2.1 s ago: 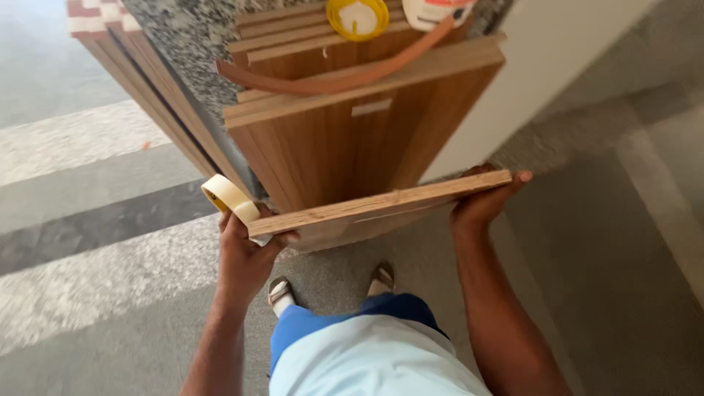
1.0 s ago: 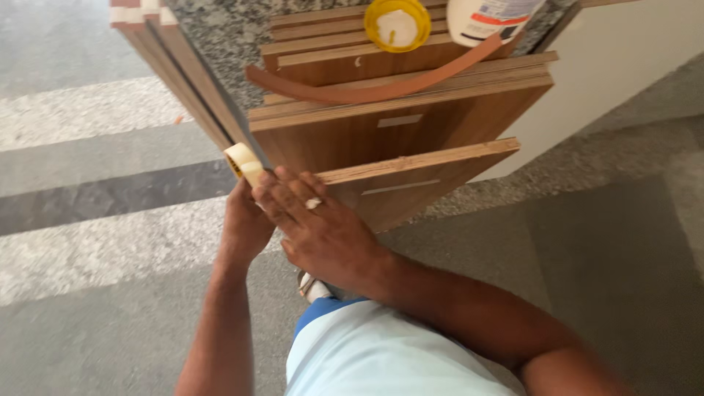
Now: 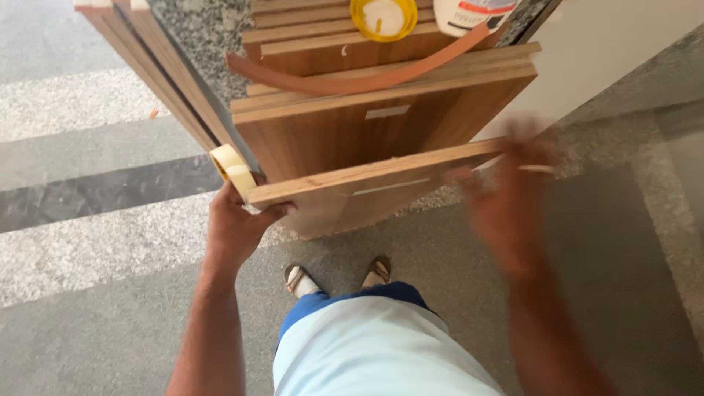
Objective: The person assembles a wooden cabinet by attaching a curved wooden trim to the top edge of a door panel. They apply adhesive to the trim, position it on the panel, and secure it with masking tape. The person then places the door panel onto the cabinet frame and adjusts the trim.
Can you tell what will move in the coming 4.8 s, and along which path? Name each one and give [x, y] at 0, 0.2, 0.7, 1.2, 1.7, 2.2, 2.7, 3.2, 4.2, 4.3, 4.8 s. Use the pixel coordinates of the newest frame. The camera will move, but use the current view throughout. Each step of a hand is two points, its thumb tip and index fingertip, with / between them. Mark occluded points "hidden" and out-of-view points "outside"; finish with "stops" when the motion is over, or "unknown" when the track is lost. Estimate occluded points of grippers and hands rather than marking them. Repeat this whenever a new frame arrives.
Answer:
wood-grain plywood door panel: [363, 196] [381, 189] [370, 194] [372, 199] [380, 194] [366, 194] [322, 200] [365, 195] [365, 189] stops
roll of masking tape: [232, 171] [234, 169] [239, 174] [243, 176] [234, 168] [231, 170] [377, 105] [146, 118] [309, 8] stops
left hand: [288, 209]/[268, 185] [273, 195]/[270, 177] [295, 201]/[278, 178] [299, 210]/[280, 191] [283, 200]/[272, 183] [279, 195]/[259, 170] [430, 137]/[387, 112] [192, 140]/[188, 127] outside outside unknown
right hand: [452, 183]/[512, 134] [306, 283]/[303, 216] [256, 293]/[243, 246] [456, 194]/[494, 139] [263, 279]/[256, 195] [449, 160]/[476, 115] [401, 183]/[407, 145] [388, 189]/[396, 144] [430, 166]/[445, 134] [428, 168]/[440, 138] [425, 165]/[433, 136]

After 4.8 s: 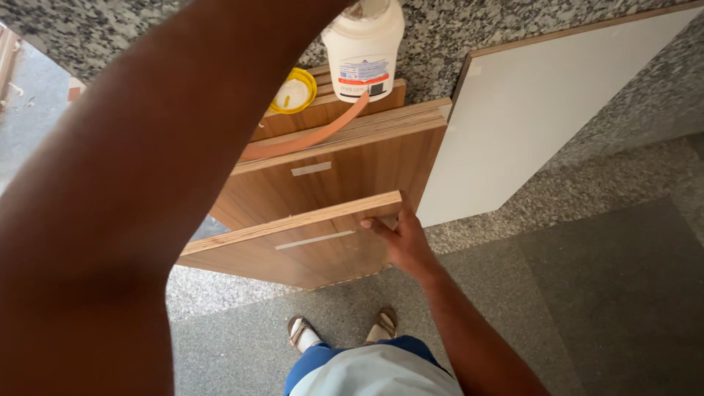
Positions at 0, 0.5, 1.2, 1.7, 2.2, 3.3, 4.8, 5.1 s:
wood-grain plywood door panel: [308, 245] [307, 245] [307, 243] [309, 240] [313, 241] [320, 240] [326, 245] [327, 244]
wooden glue spreader stick: hidden [306, 0] [281, 4] [327, 28] [336, 39] [290, 128] [213, 272] [178, 286]
right hand: [365, 221]/[380, 192] [365, 219]/[376, 200] [366, 214]/[381, 185] [370, 213]/[383, 185] [373, 211]/[383, 198] [381, 209]/[392, 186] [380, 211]/[381, 196] [382, 214]/[382, 206]

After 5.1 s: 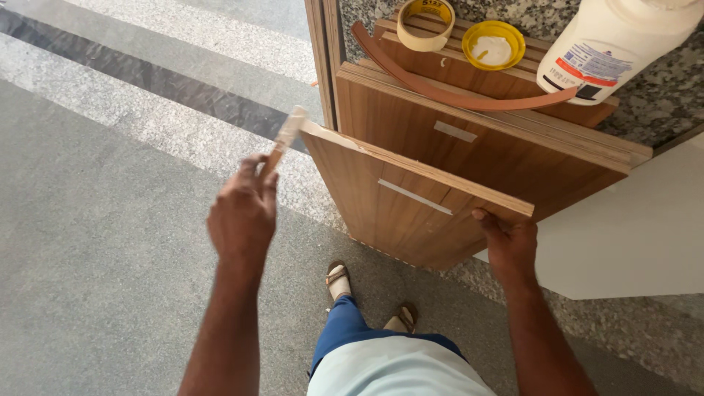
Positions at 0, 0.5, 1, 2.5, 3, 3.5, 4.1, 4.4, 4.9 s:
wood-grain plywood door panel: [407, 204] [406, 204] [402, 208] [403, 221] [403, 216] [396, 211] stops
wooden glue spreader stick: [282, 145] [333, 165] [307, 150] [392, 206] [399, 197] [440, 228] [452, 205] [447, 221] [481, 210]
left hand: [270, 178]/[259, 160] [327, 204]/[316, 188] [296, 185]/[290, 177] [383, 248]/[374, 228] [378, 243]/[375, 226] [416, 268]/[411, 241] [432, 260]/[425, 236] [419, 271]/[412, 246] [460, 263]/[453, 233]
right hand: [476, 213]/[480, 207] [475, 212]/[483, 205] [471, 217]/[477, 210] [466, 224]/[481, 215] [468, 222]/[480, 211] [467, 222]/[479, 210] [450, 230]/[457, 215] stops

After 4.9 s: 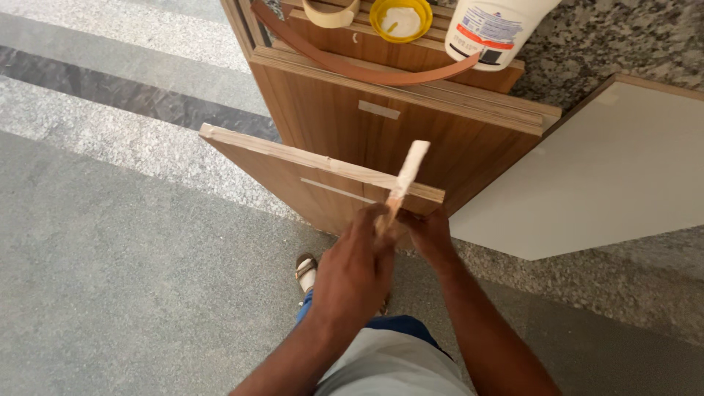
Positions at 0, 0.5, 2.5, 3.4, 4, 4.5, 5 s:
wood-grain plywood door panel: [332, 192] [333, 191] [353, 199] [348, 198] stops
wooden glue spreader stick: [403, 185] [379, 203] hidden hidden hidden hidden hidden
left hand: [388, 242]/[378, 212] [374, 255]/[363, 229] [390, 19]/outside [355, 153]/[334, 101] [336, 122]/[351, 101] [332, 154]/[362, 128] [329, 157]/[365, 131]

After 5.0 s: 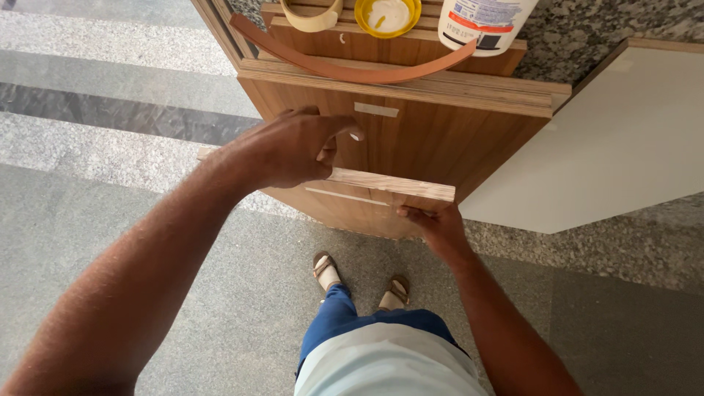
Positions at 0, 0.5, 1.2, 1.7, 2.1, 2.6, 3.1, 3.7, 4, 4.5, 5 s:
wood-grain plywood door panel: [347, 200] [343, 201] [337, 197] [348, 199] [347, 195] [346, 196] [342, 198] [342, 197] [347, 195] [354, 191] [357, 184]
left hand: [321, 167]/[356, 133] [300, 153]/[324, 113] [406, 223]/[368, 153] [343, 212]/[313, 151] [228, 175]/[174, 127] [264, 181]/[207, 151] [472, 261]/[473, 199] [464, 237]/[425, 172] [340, 202]/[307, 167] [293, 189]/[243, 152] [278, 209]/[313, 190]
right hand: [392, 207]/[398, 195] [395, 203]/[404, 188] [399, 201]/[397, 191] [401, 198]/[408, 180] [401, 198]/[413, 180] [402, 199]/[412, 185] [414, 196]/[403, 190] [433, 214]/[401, 185] [396, 199]/[401, 186] [410, 192]/[430, 173] [427, 188]/[453, 161]

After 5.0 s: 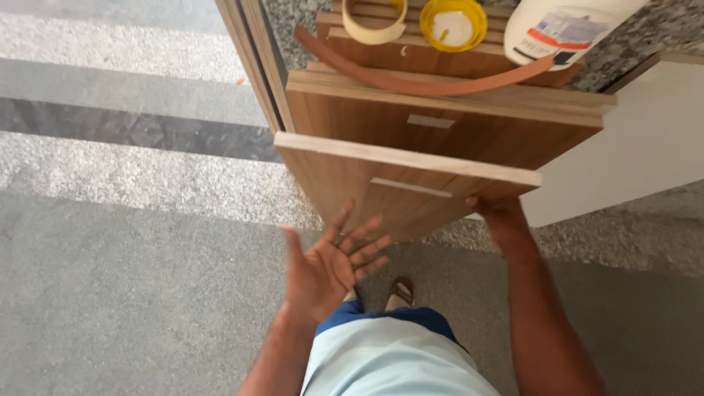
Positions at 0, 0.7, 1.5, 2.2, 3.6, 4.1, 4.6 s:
wood-grain plywood door panel: [396, 194] [400, 162] [402, 156] stops
curved brown edge trim strip: [416, 88] [416, 88] [416, 88] [416, 88] [423, 82] [430, 86] [427, 78]
left hand: [331, 224]/[354, 202] outside/[487, 377] unknown
right hand: [467, 195]/[483, 167] [477, 164]/[509, 148] [519, 154]/[521, 145] [461, 197]/[434, 173] [415, 199]/[419, 193] [422, 208]/[410, 208] [411, 180]/[419, 164]

